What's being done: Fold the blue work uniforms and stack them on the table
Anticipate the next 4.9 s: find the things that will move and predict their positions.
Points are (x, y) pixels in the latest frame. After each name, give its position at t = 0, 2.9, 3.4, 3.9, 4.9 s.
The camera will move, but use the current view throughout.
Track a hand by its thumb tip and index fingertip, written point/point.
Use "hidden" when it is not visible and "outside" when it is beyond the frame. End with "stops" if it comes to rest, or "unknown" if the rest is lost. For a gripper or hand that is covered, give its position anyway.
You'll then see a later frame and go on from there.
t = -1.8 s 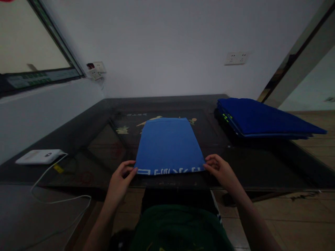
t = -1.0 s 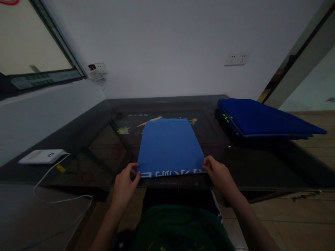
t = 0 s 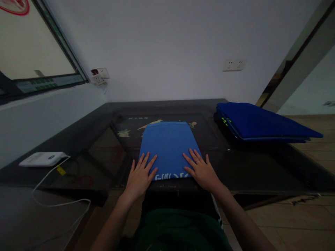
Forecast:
light blue work uniform with white lettering: (169, 150) (258, 121) (257, 122) (260, 120) (260, 120)
left hand: (156, 168)/(156, 156) (231, 110)/(228, 106) (232, 109)/(224, 103) (252, 111)/(255, 106) (181, 117)/(179, 122)
right hand: (185, 166)/(183, 154) (299, 127)/(295, 126) (304, 129)/(300, 126) (274, 121)/(275, 117) (206, 119)/(202, 119)

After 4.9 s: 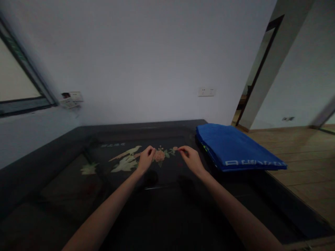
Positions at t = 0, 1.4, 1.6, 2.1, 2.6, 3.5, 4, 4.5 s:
left hand: (155, 149)/(153, 155) (148, 187)/(148, 193) stops
right hand: (181, 152)/(177, 152) (153, 186)/(150, 188) stops

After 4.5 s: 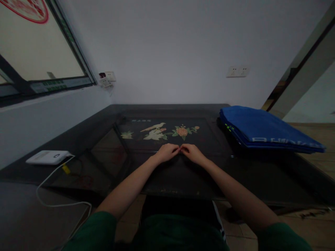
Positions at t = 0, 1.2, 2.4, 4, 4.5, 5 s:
right hand: (182, 150)/(179, 152) (182, 151)/(180, 152) (182, 151)/(180, 152) (323, 184)/outside unknown

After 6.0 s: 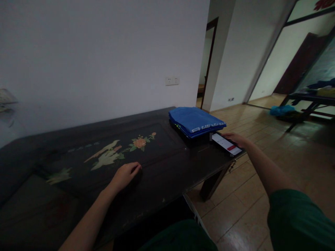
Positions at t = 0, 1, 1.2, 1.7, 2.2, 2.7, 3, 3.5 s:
light blue work uniform with white lettering: (195, 119) (195, 119) (195, 119) (195, 119) (195, 118) (191, 117) (184, 120) (162, 136)
dark blue work uniform: hidden hidden hidden hidden hidden (209, 125) (202, 129) (191, 142)
right hand: (223, 139)/(220, 137) (218, 135)/(218, 138) (212, 134)/(213, 132) (196, 133)/(189, 124) (193, 132)/(186, 126) (187, 129)/(181, 128) (175, 134)/(170, 132) (160, 163)/(152, 161)

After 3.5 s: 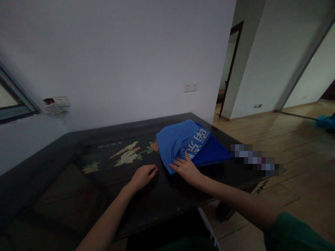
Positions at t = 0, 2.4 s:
light blue work uniform with white lettering: (181, 142) (159, 120)
left hand: (157, 170)/(156, 174) (138, 89)/(136, 99)
right hand: (177, 169)/(169, 166) (138, 11)/(145, 21)

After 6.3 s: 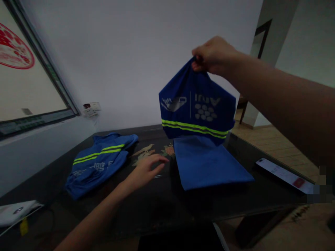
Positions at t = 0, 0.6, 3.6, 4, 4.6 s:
dark blue work uniform: (201, 151) (191, 159) hidden (105, 151) (105, 151)
light blue work uniform: (209, 164) hidden (204, 159) (208, 161) (205, 159)
left hand: (163, 162)/(167, 160) (164, 119)/(160, 121) unknown

